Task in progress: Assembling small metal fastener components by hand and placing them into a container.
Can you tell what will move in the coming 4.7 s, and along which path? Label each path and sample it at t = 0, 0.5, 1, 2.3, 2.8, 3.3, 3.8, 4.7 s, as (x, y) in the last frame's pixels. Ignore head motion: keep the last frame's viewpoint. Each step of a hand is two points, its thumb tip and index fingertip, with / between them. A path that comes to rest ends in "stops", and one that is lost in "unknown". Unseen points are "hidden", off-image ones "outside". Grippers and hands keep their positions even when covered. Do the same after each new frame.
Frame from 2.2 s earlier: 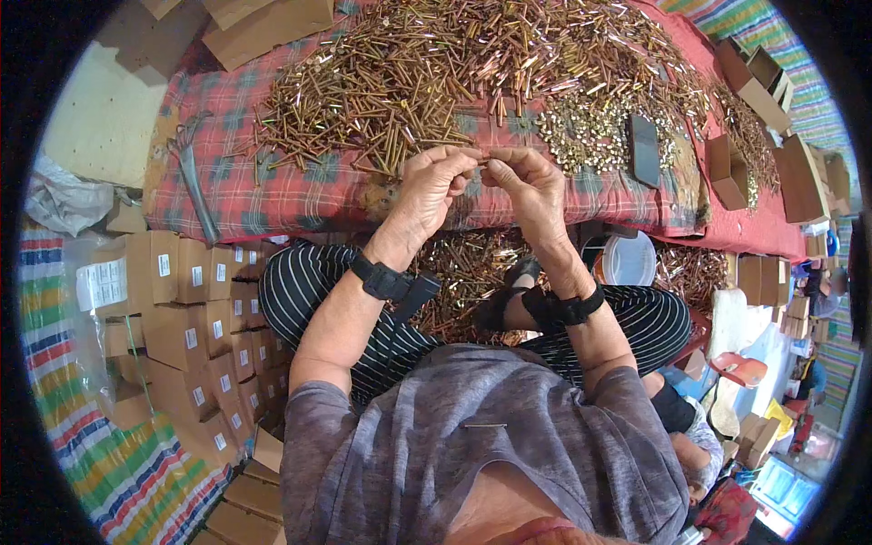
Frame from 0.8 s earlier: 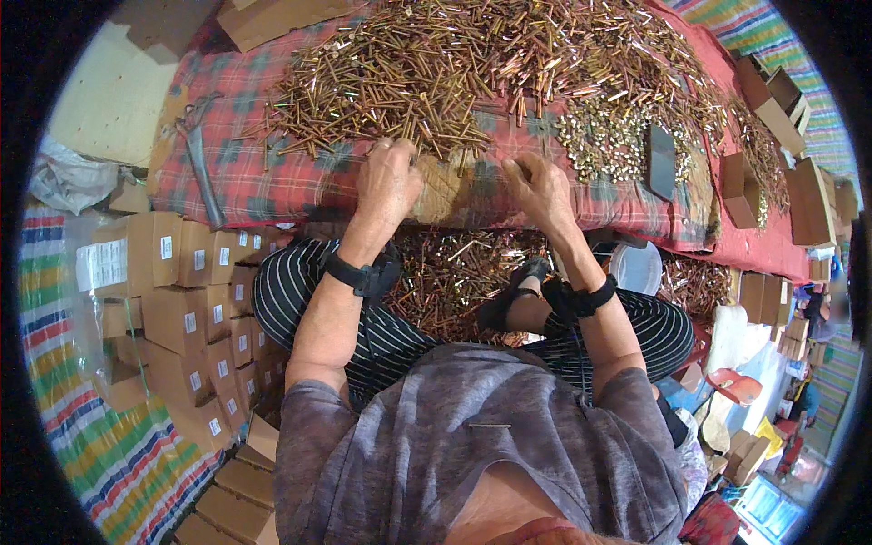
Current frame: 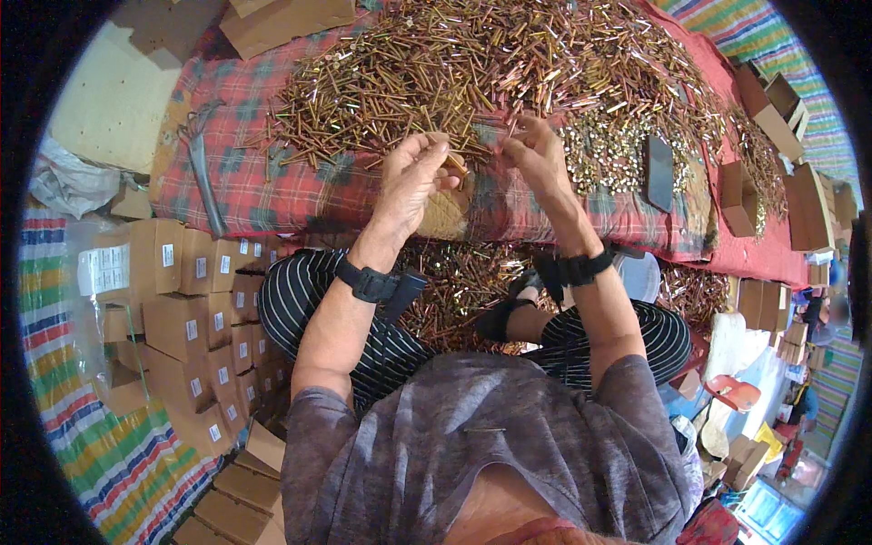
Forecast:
brass bolt: (454, 162) (487, 155) (498, 172) (494, 168) (497, 191) (500, 195) hidden hidden
copper-colored metal sleeve: (514, 123) (506, 173) (514, 177) hidden hidden hidden hidden hidden
left hand: (442, 144)/(448, 141) (477, 145)/(484, 131) (491, 182)/(503, 173) (485, 167)/(488, 166) (493, 183)/(490, 186) (495, 188)/(491, 190) (469, 168)/(470, 160) (491, 176)/(504, 167)
right hand: (506, 143)/(516, 124) (524, 193)/(521, 180) (534, 192)/(531, 176) (508, 172)/(503, 166) (505, 189)/(510, 191) (504, 184)/(520, 196) (542, 129)/(550, 132) (540, 154)/(548, 145)

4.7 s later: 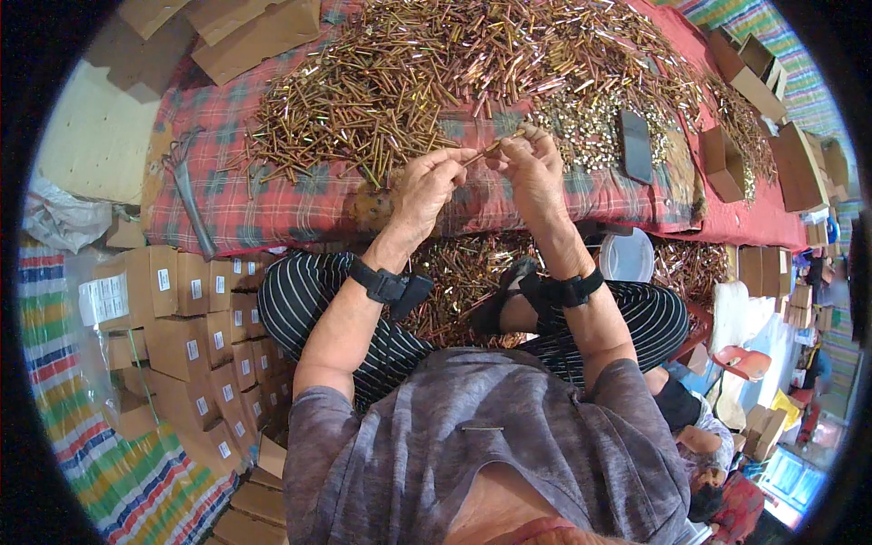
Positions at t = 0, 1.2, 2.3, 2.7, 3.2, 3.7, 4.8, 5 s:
brass bolt: (473, 158) (462, 162) (472, 189) (470, 185) hidden hidden hidden hidden
copper-colored metal sleeve: hidden hidden hidden hidden hidden (486, 105) (503, 152) hidden
left hand: (461, 168)/(473, 158) (455, 168)/(461, 162) (466, 181)/(461, 186) (467, 179)/(463, 182) (473, 212)/(473, 204) (432, 149)/(425, 147) (481, 166)/(487, 159) (478, 167)/(484, 162)
right hand: (507, 140)/(515, 131) (527, 111)/(524, 104) (480, 181)/(488, 187) (477, 174)/(487, 186) (483, 156)/(496, 171) (488, 112)/(496, 100) (510, 149)/(523, 135) (493, 163)/(492, 160)

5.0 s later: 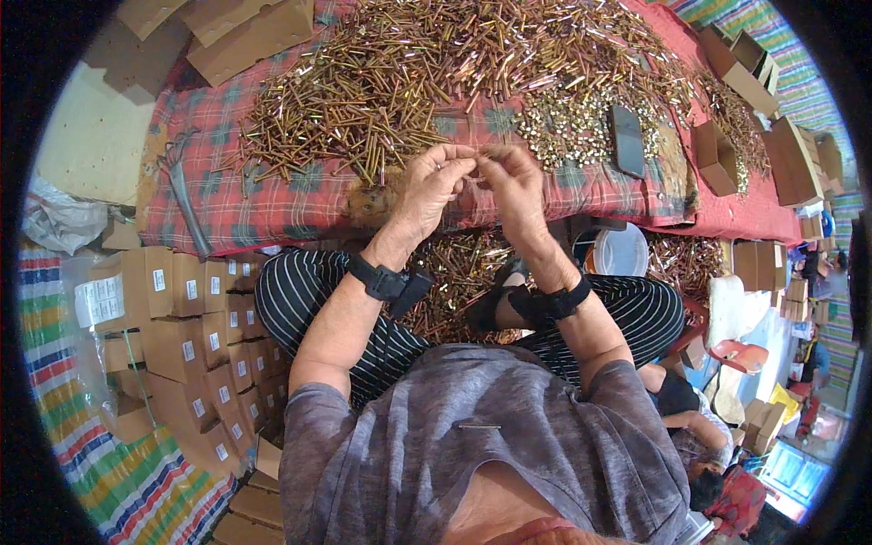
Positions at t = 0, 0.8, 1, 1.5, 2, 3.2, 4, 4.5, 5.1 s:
brass bolt: (477, 159) (454, 152) (456, 152) (463, 158) (466, 165) hidden hidden hidden hidden
brass bolt: hidden hidden hidden hidden hidden hidden (453, 116) (480, 144) (468, 153)
copper-colored metal sleeve: hidden hidden hidden hidden hidden hidden (483, 104) (512, 132) hidden
left hand: (470, 162)/(475, 157) (447, 158)/(451, 155) (449, 157)/(453, 155) (452, 158)/(457, 158) (455, 162)/(455, 167) (472, 186)/(469, 184) (442, 119)/(447, 120) (467, 150)/(470, 152) (458, 156)/(465, 158)
right hand: (484, 158)/(483, 155) (505, 124)/(509, 118) (482, 144)/(480, 143) (482, 156)/(477, 153) (474, 167)/(471, 157) (481, 150)/(498, 168) (485, 107)/(487, 100) (512, 133)/(515, 122) (503, 146)/(504, 144)

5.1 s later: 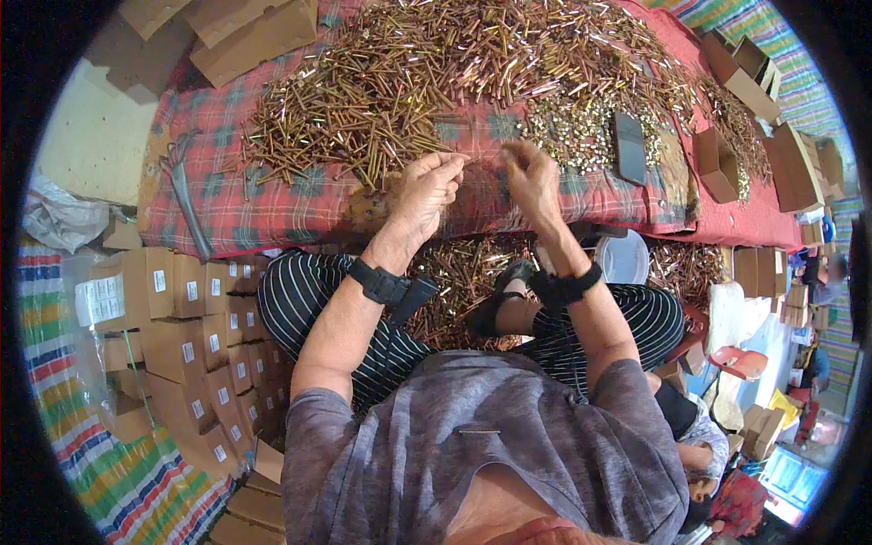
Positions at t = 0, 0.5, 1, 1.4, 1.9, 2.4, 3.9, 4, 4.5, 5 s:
brass bolt: (470, 159) (464, 155) (467, 151) (474, 164) (473, 183) (474, 185) hidden hidden hidden hidden
copper-colored metal sleeve: hidden hidden hidden hidden hidden hidden hidden hidden (470, 158) (489, 160)
left hand: (460, 163)/(467, 164) (454, 158)/(466, 153) (463, 159)/(471, 149) (468, 165)/(473, 162) (471, 186)/(476, 181) (471, 187)/(475, 182) (454, 150)/(462, 143) (457, 152)/(465, 145) (415, 128)/(412, 125) (434, 127)/(430, 124)
right hand: (505, 153)/(506, 151) (517, 126)/(518, 117) (503, 141)/(498, 139) (483, 164)/(482, 160) (479, 178)/(487, 187) (482, 175)/(488, 196) (501, 125)/(504, 118) (495, 128)/(497, 118) (480, 163)/(485, 156) (494, 153)/(497, 150)

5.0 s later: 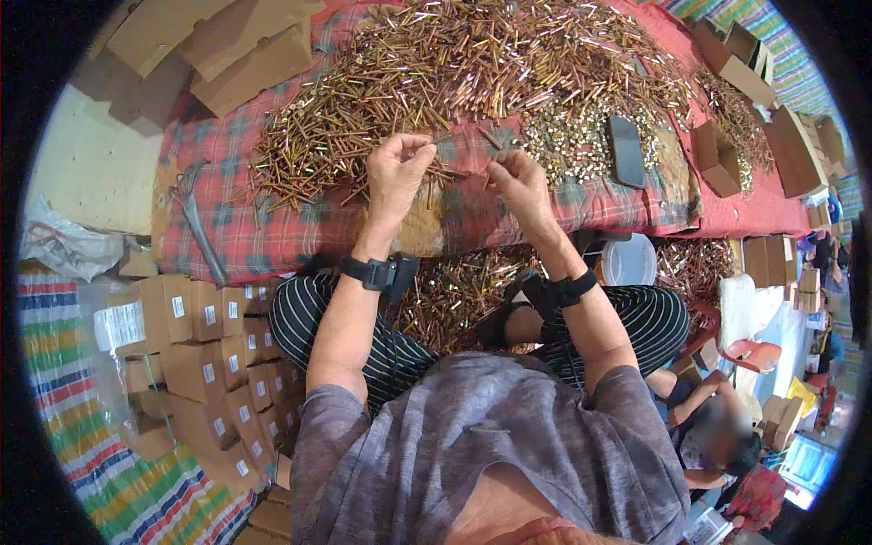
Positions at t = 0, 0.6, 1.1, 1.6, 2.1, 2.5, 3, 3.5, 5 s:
brass bolt: (428, 149) (461, 184) (462, 191) (455, 189) (451, 189) (457, 193) (456, 201) hidden hidden
copper-colored metal sleeve: (488, 176) (476, 176) (466, 189) hidden hidden hidden hidden hidden hidden
copper-colored metal sleeve: (490, 138) (490, 138) (490, 138) (490, 138) (490, 138) (490, 138) (490, 138) (490, 138) (473, 160)
small brass nut: hidden hidden hidden hidden (471, 173) (461, 194) hidden hidden hidden
left hand: (430, 149)/(427, 146) (452, 191)/(462, 179) (455, 194)/(462, 192) (448, 192)/(455, 189) (443, 189)/(445, 187) (447, 195)/(448, 194) (448, 201)/(448, 199) (461, 232)/(467, 229) (443, 181)/(453, 170)
right hand: (492, 169)/(494, 165) (494, 168)/(499, 159) (483, 181)/(486, 180) (519, 143)/(519, 135) (480, 172)/(473, 170) (466, 199)/(462, 189) (463, 201)/(461, 203) (468, 197)/(477, 223) (468, 163)/(485, 141)

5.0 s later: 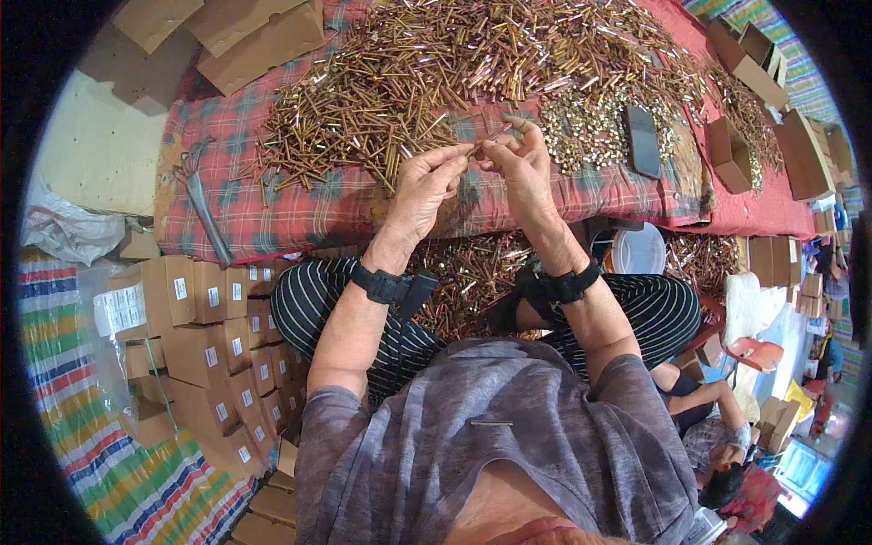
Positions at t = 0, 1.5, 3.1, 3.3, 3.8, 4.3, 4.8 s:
brass bolt: (471, 151) (456, 160) (470, 181) (472, 179) (475, 185) (472, 183) hidden
left hand: (463, 159)/(473, 149) (449, 161)/(455, 157) (461, 177)/(462, 178) (463, 174)/(463, 177) (464, 177)/(461, 177) (470, 181)/(469, 182) (393, 173)/(375, 165)
right hand: (489, 143)/(505, 122) (515, 134)/(520, 131) (480, 185)/(483, 176) (481, 187)/(483, 179) (478, 181)/(476, 184) (484, 175)/(489, 185) (504, 137)/(512, 133)

